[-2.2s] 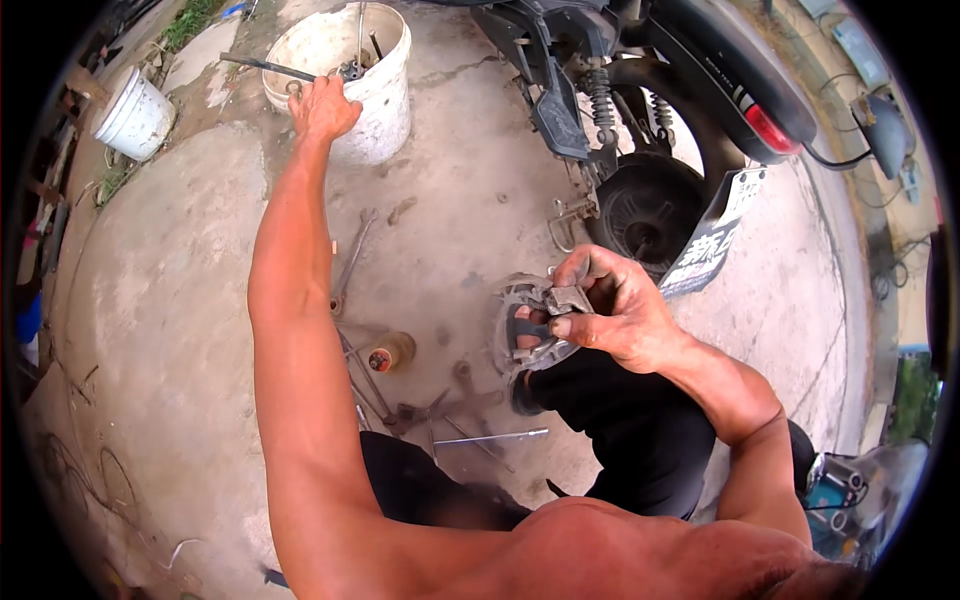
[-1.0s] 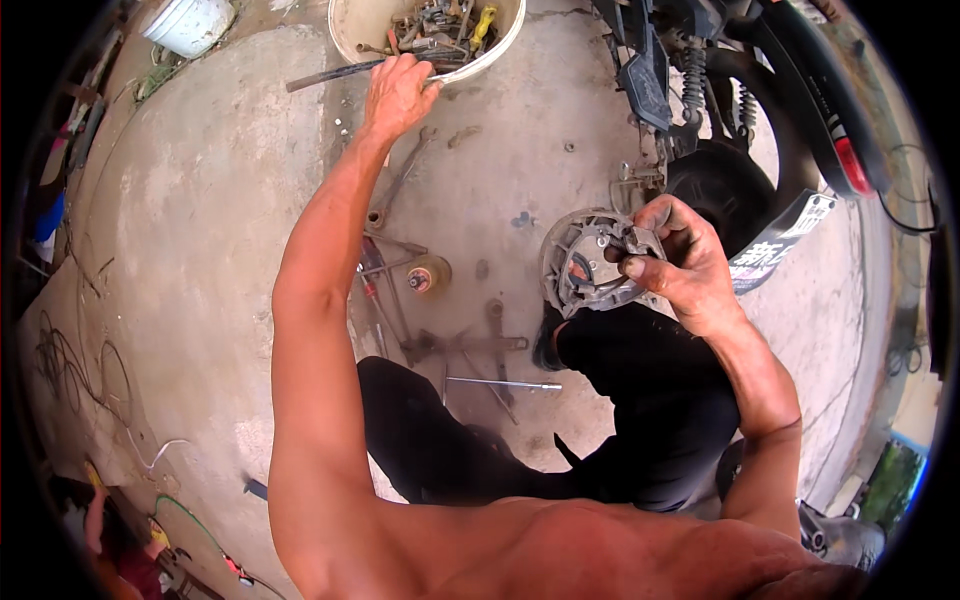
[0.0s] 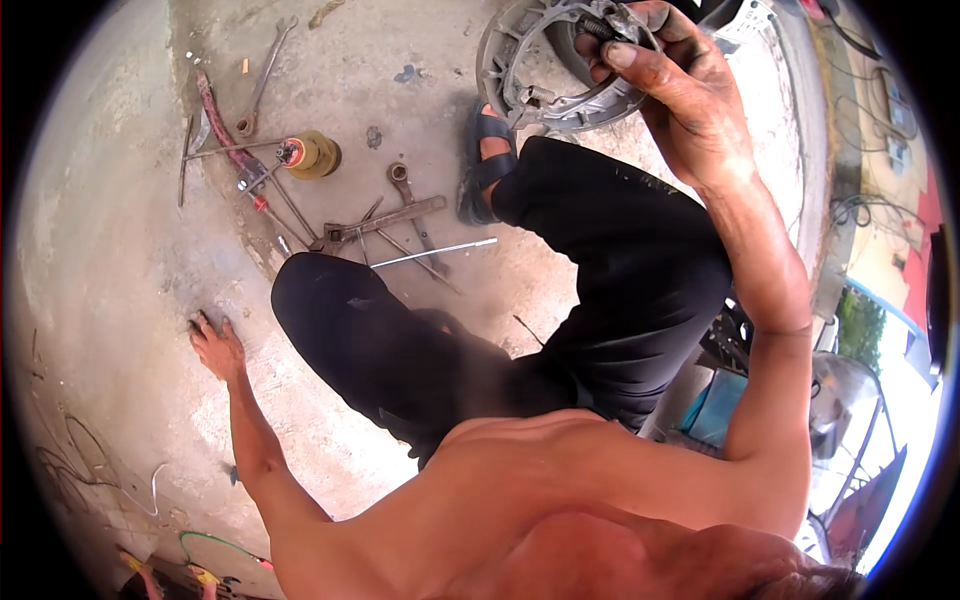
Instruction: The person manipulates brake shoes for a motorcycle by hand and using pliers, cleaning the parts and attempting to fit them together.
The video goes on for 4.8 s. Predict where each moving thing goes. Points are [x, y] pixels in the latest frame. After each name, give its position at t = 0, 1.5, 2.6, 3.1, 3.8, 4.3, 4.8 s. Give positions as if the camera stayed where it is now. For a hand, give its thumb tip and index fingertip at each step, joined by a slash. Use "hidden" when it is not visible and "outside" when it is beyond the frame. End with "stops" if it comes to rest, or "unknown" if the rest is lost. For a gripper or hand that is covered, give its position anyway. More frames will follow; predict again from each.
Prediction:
grey brake shoe pair: [558, 63] [507, 137] [740, 185] [744, 186] [684, 149] [576, 172] [479, 221]
yellow and green pliers: hidden [658, 68] [658, 68] [658, 68] [657, 134] [581, 205] [422, 369]
left hand: [221, 322]/[196, 314] [363, 279]/[347, 267] [620, 112]/[612, 81] [611, 86]/[598, 62] [609, 155]/[600, 145] [538, 231]/[524, 232] [412, 372]/[403, 368]
right hand: [614, 54]/[616, 28] [516, 178]/[500, 162] [737, 204]/[740, 178] [743, 200]/[746, 175] [694, 150]/[682, 130] [599, 153]/[563, 129] [496, 190]/[463, 181]

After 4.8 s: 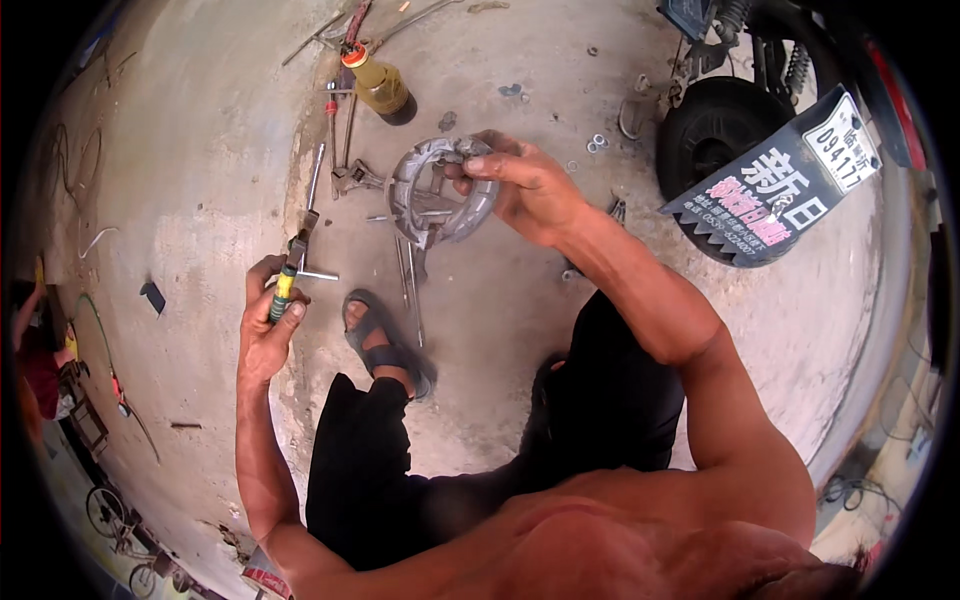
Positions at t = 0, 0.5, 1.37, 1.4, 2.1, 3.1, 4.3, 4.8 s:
grey brake shoe pair: [442, 189] [451, 164] [481, 175] [481, 175] [474, 163] [462, 169] [467, 143] [463, 150]
yellow and green pliers: [290, 273] [379, 233] [420, 227] [418, 227] [427, 212] [438, 209] [463, 184] [450, 191]
left hand: [305, 304]/[304, 299] [385, 335]/[416, 290] [452, 307]/[475, 281] [451, 306]/[476, 280] [477, 290]/[490, 284] [450, 295]/[465, 256] [471, 262]/[485, 234] [455, 273]/[472, 214]
right hand: [472, 162]/[457, 147] [472, 151]/[475, 134] [487, 162]/[484, 142] [487, 162]/[484, 142] [496, 154]/[491, 148] [484, 149]/[488, 150] [497, 126]/[497, 131] [489, 132]/[494, 134]

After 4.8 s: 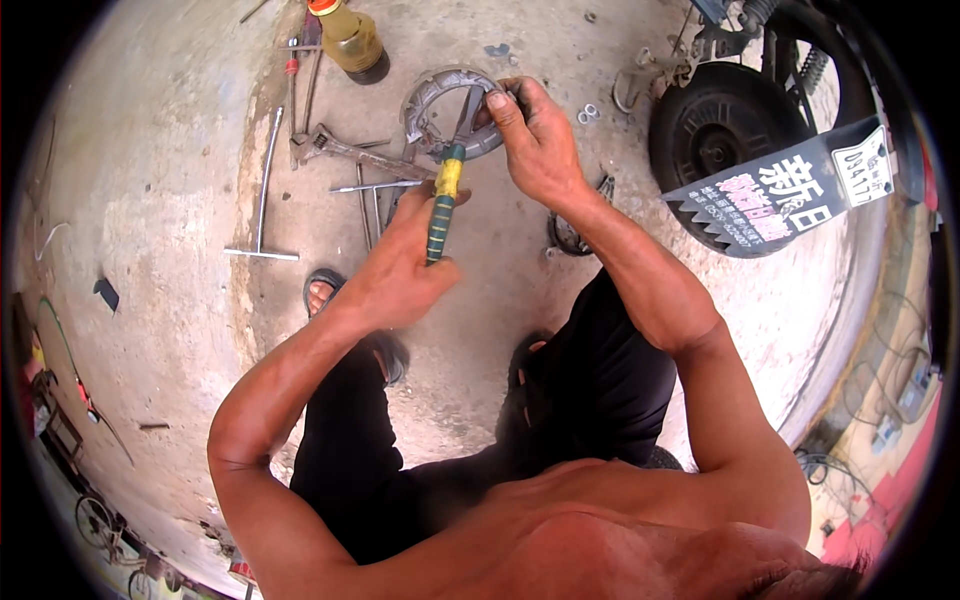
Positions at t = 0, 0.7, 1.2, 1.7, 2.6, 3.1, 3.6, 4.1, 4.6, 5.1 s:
grey brake shoe pair: [454, 114] [454, 119] [470, 103] [407, 162] [452, 187] [449, 188] [447, 181] [438, 190] [444, 181] [426, 167]
yellow and green pliers: [450, 168] [445, 170] [349, 163] [306, 134] [338, 140] [300, 211] stops
left hand: [440, 259]/[461, 191] [431, 246]/[435, 234] [379, 249]/[382, 196] [351, 160]/[357, 155] [349, 190]/[344, 182] [415, 200]/[412, 140] [408, 218]/[409, 191] [420, 229]/[413, 201] [414, 204]/[411, 194] [399, 162]/[399, 148]
right hand: [491, 95]/[491, 98] [489, 104]/[489, 104] [516, 75]/[501, 90] [447, 139]/[432, 141] [442, 154]/[440, 163] [454, 140]/[441, 156] [442, 134]/[432, 153] [441, 135]/[428, 156] [452, 125]/[439, 141] [445, 127]/[435, 131]

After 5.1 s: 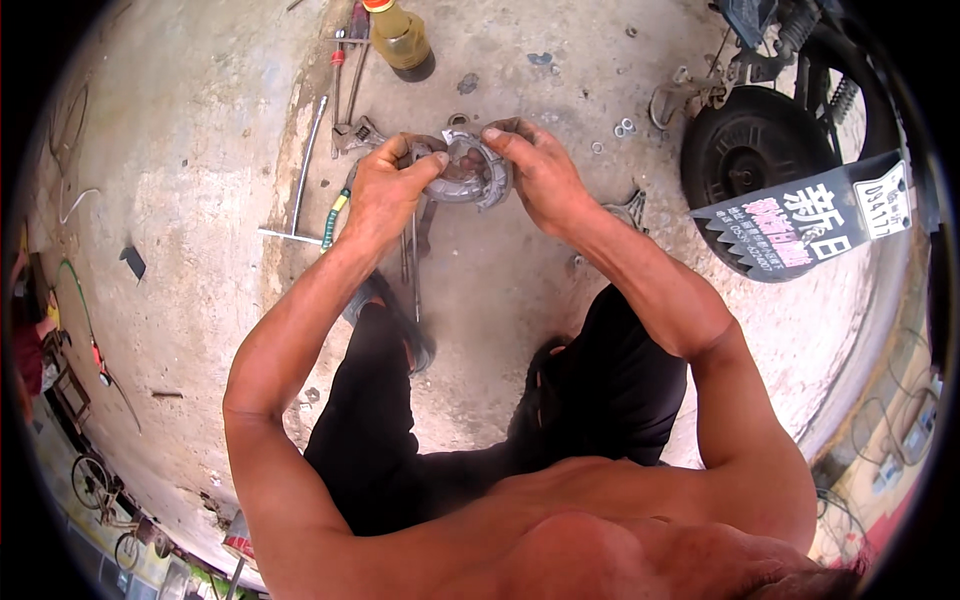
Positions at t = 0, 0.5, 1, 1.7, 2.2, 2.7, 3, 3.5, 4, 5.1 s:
grey brake shoe pair: [468, 168] [468, 167] [474, 175] [475, 170] [472, 173] [474, 179] [478, 189] [476, 200] [459, 201] [481, 177]
left hand: [442, 160]/[442, 148] [446, 149]/[447, 144] [448, 158]/[459, 138] [455, 164]/[460, 160] [454, 156]/[464, 162] [460, 153]/[470, 152] [470, 161]/[478, 162] [454, 179]/[461, 175] [443, 177]/[455, 174] [346, 250]/[335, 218]
right hand: [488, 131]/[478, 134] [491, 130]/[477, 136] [488, 141]/[482, 139] [490, 144]/[484, 138] [487, 146]/[482, 143] [499, 154]/[477, 161] [491, 178]/[481, 175] [497, 193]/[488, 183] [485, 177]/[474, 168] [500, 150]/[483, 151]

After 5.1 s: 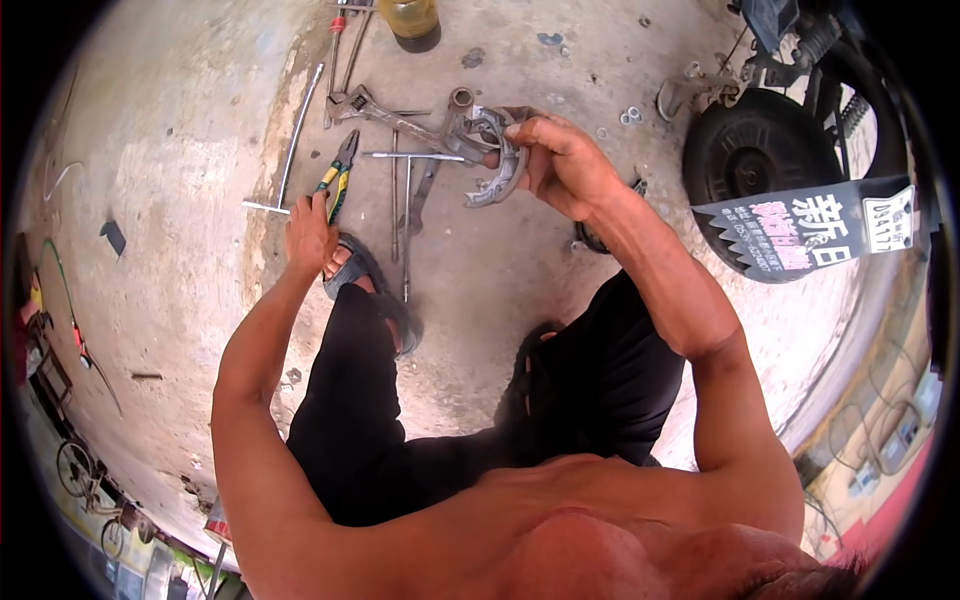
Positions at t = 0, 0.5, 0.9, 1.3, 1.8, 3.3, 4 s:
grey brake shoe pair: [489, 153] [482, 140] [501, 142] [535, 133] [565, 129] [577, 129] [580, 132]
yellow and green pliers: [336, 175] [357, 187] [391, 177] [497, 200] [542, 171] [548, 162] [553, 163]
left hand: [334, 226]/[324, 192] [360, 210]/[362, 206] [400, 230]/[404, 219] [489, 246]/[499, 204] [540, 228]/[548, 167] [528, 204]/[539, 191] [540, 214]/[554, 169]
right hand: [512, 126]/[492, 126] [513, 114]/[498, 120] [529, 121]/[505, 119] [564, 117]/[540, 103] [596, 117]/[582, 96] [597, 122]/[599, 103] [599, 124]/[598, 108]

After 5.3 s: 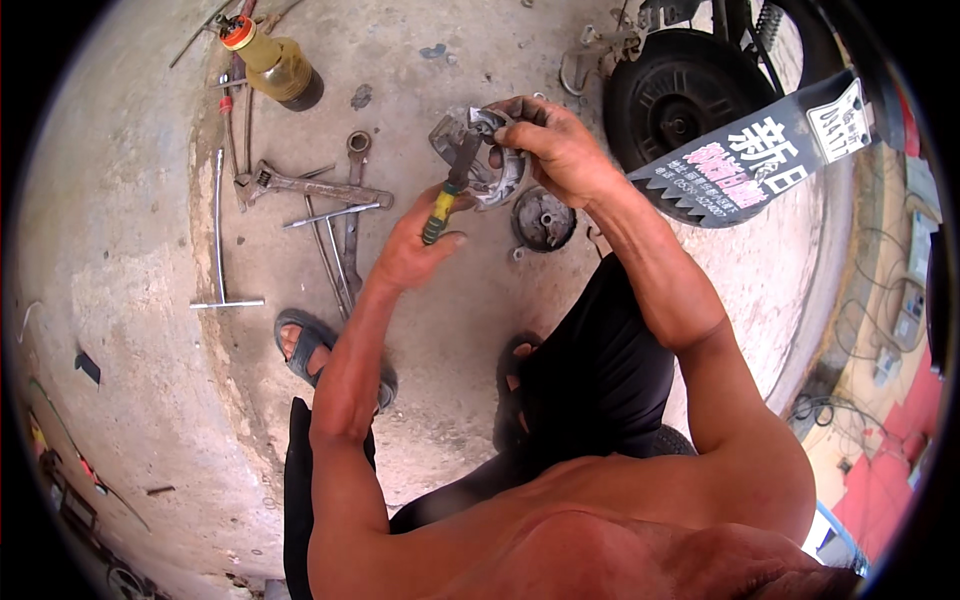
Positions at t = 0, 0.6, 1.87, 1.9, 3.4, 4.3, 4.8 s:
grey brake shoe pair: [480, 153] [483, 146] [445, 148] [444, 149] [397, 270] [397, 239] [412, 242]
yellow and green pliers: [449, 192] [455, 189] [412, 237] [415, 252] [413, 363] stops
left hand: [467, 237]/[456, 187] [471, 232]/[467, 196] [421, 270]/[405, 258] [419, 258]/[399, 237] [335, 228]/[340, 218] [370, 231]/[355, 193] [359, 233]/[356, 196]
right hand: [501, 131]/[482, 115] [500, 129]/[495, 109] [453, 134]/[442, 111] [454, 132]/[440, 110] [433, 277]/[422, 197] [428, 300]/[411, 215] [406, 294]/[408, 248]

